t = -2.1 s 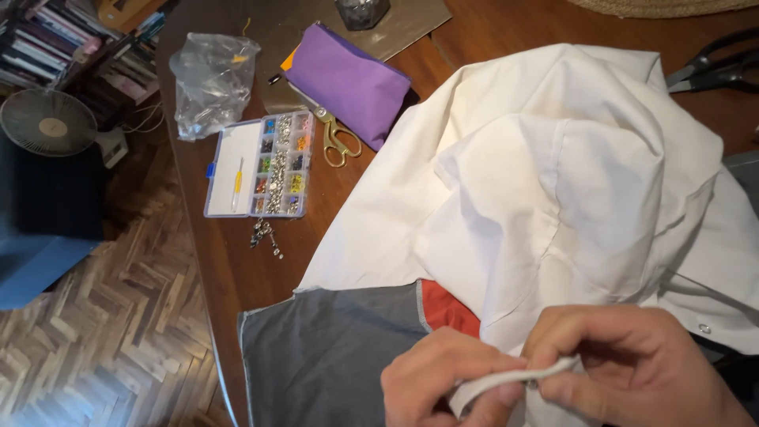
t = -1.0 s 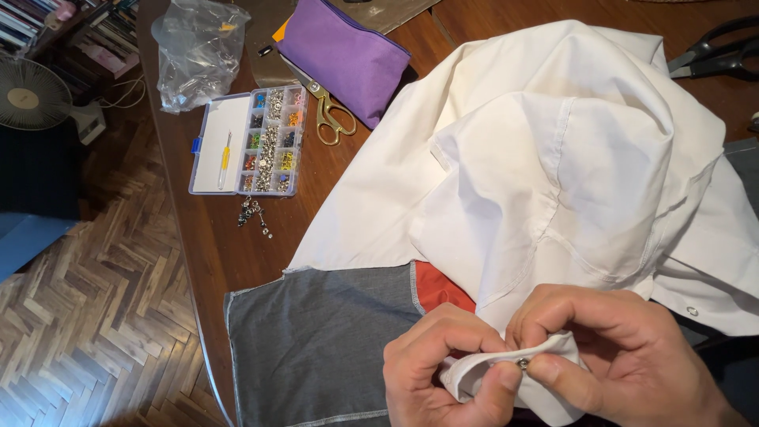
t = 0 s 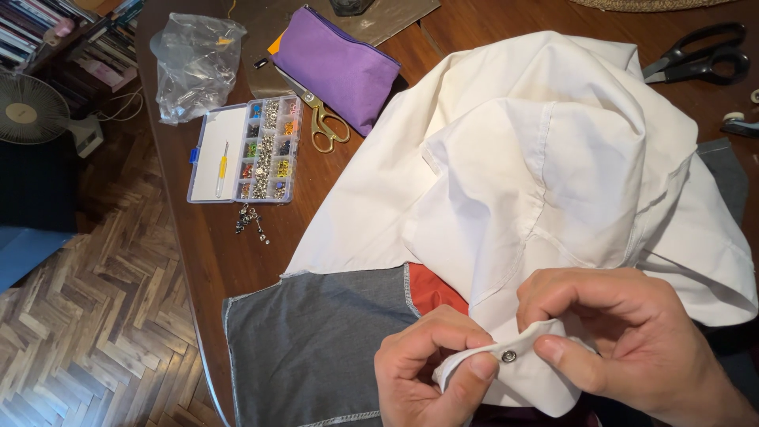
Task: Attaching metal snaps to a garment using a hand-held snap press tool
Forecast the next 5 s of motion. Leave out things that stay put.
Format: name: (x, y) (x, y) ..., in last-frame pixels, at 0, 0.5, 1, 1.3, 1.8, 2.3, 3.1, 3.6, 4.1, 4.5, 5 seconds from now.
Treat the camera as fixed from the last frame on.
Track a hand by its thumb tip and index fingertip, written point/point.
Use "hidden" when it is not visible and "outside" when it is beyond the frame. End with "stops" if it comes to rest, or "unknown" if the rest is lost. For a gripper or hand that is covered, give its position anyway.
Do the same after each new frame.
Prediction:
white, grey and red garment: (510, 228) (513, 233) (492, 249) (468, 251) (464, 284) (451, 296) (467, 276) (454, 320) (445, 335) (478, 301) (466, 296)
left hand: (492, 354)/(490, 354) (502, 367)/(494, 357) (434, 363)/(435, 361) (306, 309)/(300, 299) (307, 346)/(292, 345) (190, 329)/(190, 343) (216, 292)/(219, 310) (273, 292)/(265, 301) (478, 419)/(476, 413) outside (549, 363)/(549, 359)
right hand: (537, 341)/(537, 346) (533, 347)/(540, 348) (697, 323)/(710, 314) (661, 313)/(702, 246) (621, 251)/(707, 182) outside outside (715, 253)/(758, 170) (685, 377)/(671, 323) (706, 381)/(721, 379) (615, 344)/(602, 328)

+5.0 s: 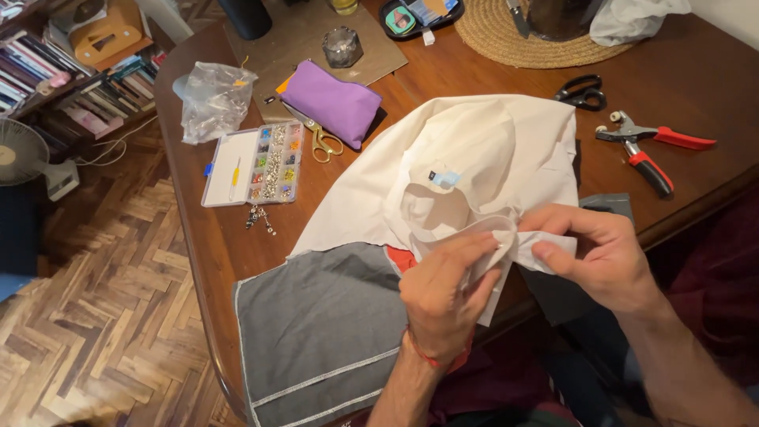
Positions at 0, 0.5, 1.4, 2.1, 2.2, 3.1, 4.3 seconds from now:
left hand: (494, 256)/(491, 242) (484, 248)/(483, 233) (474, 251)/(473, 241) (472, 254)/(470, 246) (471, 254)/(471, 245) (478, 254)/(478, 243) (522, 260)/(499, 233)
right hand: (535, 248)/(528, 243) (517, 263)/(519, 259) (491, 274)/(486, 270) (479, 275)/(482, 270) (478, 275)/(479, 268) (487, 280)/(483, 272) (513, 255)/(553, 247)

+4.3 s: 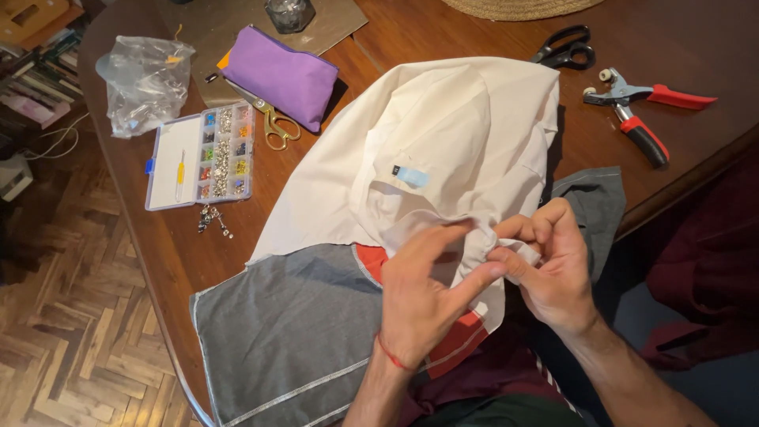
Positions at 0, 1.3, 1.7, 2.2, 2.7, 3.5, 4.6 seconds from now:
white, grey and red garment: (409, 223) (413, 223) (417, 228) (420, 229) (417, 229) (408, 233) (417, 249)
left hand: (505, 268)/(478, 233) (479, 300)/(440, 247) (457, 290)/(447, 280) (411, 287)/(415, 286) (436, 302)/(433, 301) (271, 340)/(268, 336) (258, 332)/(277, 278)
right hand: (495, 252)/(540, 240) (486, 294)/(497, 270) (473, 310)/(469, 303) (451, 305)/(457, 294) (454, 308)/(471, 285) (644, 217)/(638, 206) (612, 64)/(606, 31)

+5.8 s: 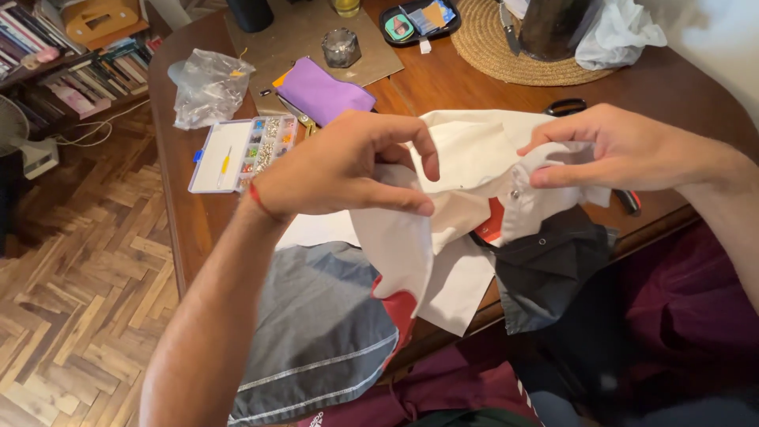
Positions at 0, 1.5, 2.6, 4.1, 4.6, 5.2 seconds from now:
white, grey and red garment: (445, 231) (423, 217) (413, 219) (415, 212) (418, 219) (410, 235)
small metal snap socket: (515, 195) (469, 225) (430, 244) (418, 241) (324, 227) (234, 214)
left hand: (434, 212)/(422, 184) (434, 286)/(445, 232) (417, 254)/(417, 261) (402, 259)/(400, 268) (361, 245)/(357, 241) (233, 217)/(232, 215)
right hand: (538, 189)/(512, 180) (486, 198)/(493, 192) (454, 232)/(462, 225) (431, 243)/(462, 239) (446, 241)/(465, 214) (455, 279)/(447, 263)

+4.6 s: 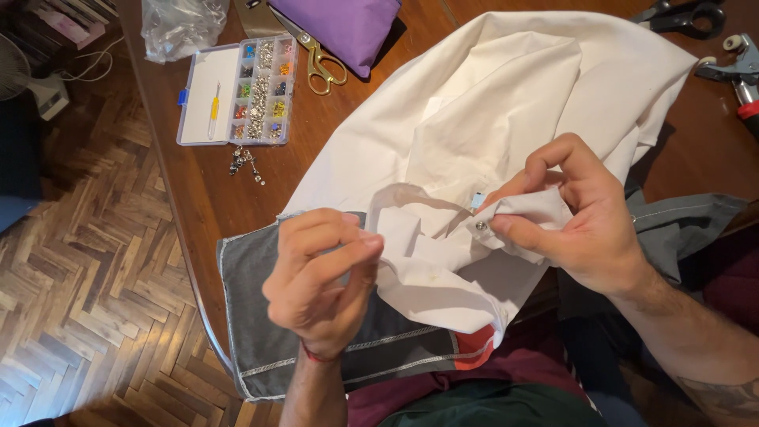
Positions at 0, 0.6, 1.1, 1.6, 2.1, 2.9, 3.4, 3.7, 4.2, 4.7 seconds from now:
white, grey and red garment: (457, 196) (443, 205) (443, 207) (440, 213) (454, 225) (447, 239) (439, 235) (435, 232) (422, 227) (426, 225)
small metal snap socket: (329, 203) (220, 181) (229, 164) hidden hidden hidden hidden hidden hidden hidden
small metal snap ring: hidden hidden hidden hidden hidden hidden (457, 322) (456, 325) (453, 312) (451, 302)
left hand: (376, 243)/(370, 242) (219, 184)/(218, 182) (223, 170)/(224, 161) (272, 269)/(270, 270) (482, 397)/(492, 381) (459, 393)/(446, 375) (424, 339)/(429, 329) (431, 331)/(440, 323) (430, 330)/(429, 322) (424, 326)/(428, 322)
right hand: (495, 225)/(527, 189) (501, 260)/(491, 240) (504, 255)/(495, 235) (524, 298)/(513, 262) (515, 322)/(534, 309) (505, 345)/(498, 328) (503, 330)/(504, 290) (479, 313)/(468, 315) (460, 331)/(505, 346) (464, 320)/(496, 326)

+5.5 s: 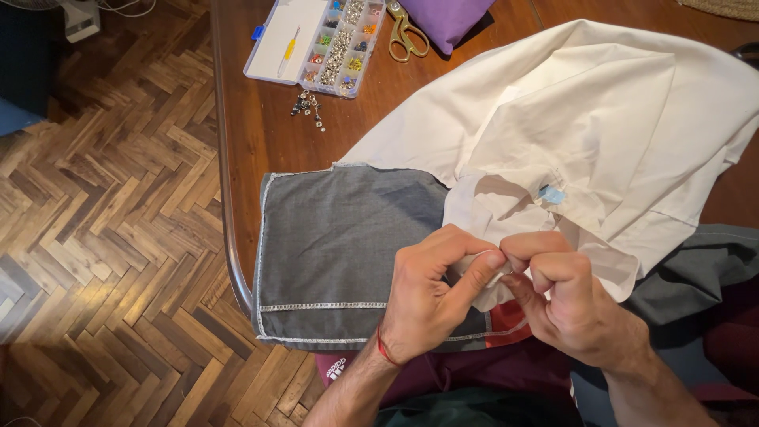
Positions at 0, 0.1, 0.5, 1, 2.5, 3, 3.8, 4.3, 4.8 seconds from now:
white, grey and red garment: (504, 190) (505, 189) (508, 193) (498, 193) (434, 200) (492, 184) stops
red-handled snap press pliers: outside outside outside outside outside outside (584, 238) (557, 303) (514, 297)
left hand: (498, 257)/(500, 262) (492, 251)/(495, 262) (483, 251)/(487, 265) (433, 267)/(425, 271) (419, 270)/(417, 265) (433, 241)/(441, 224) (478, 361)/(439, 304) outside outside
right hand: (514, 278)/(545, 288) (516, 275)/(548, 291) (510, 279)/(546, 255) (531, 270)/(564, 239) (347, 108)/(346, 100) outside (536, 294)/(619, 247) (503, 307)/(579, 300) (493, 312)/(526, 267)

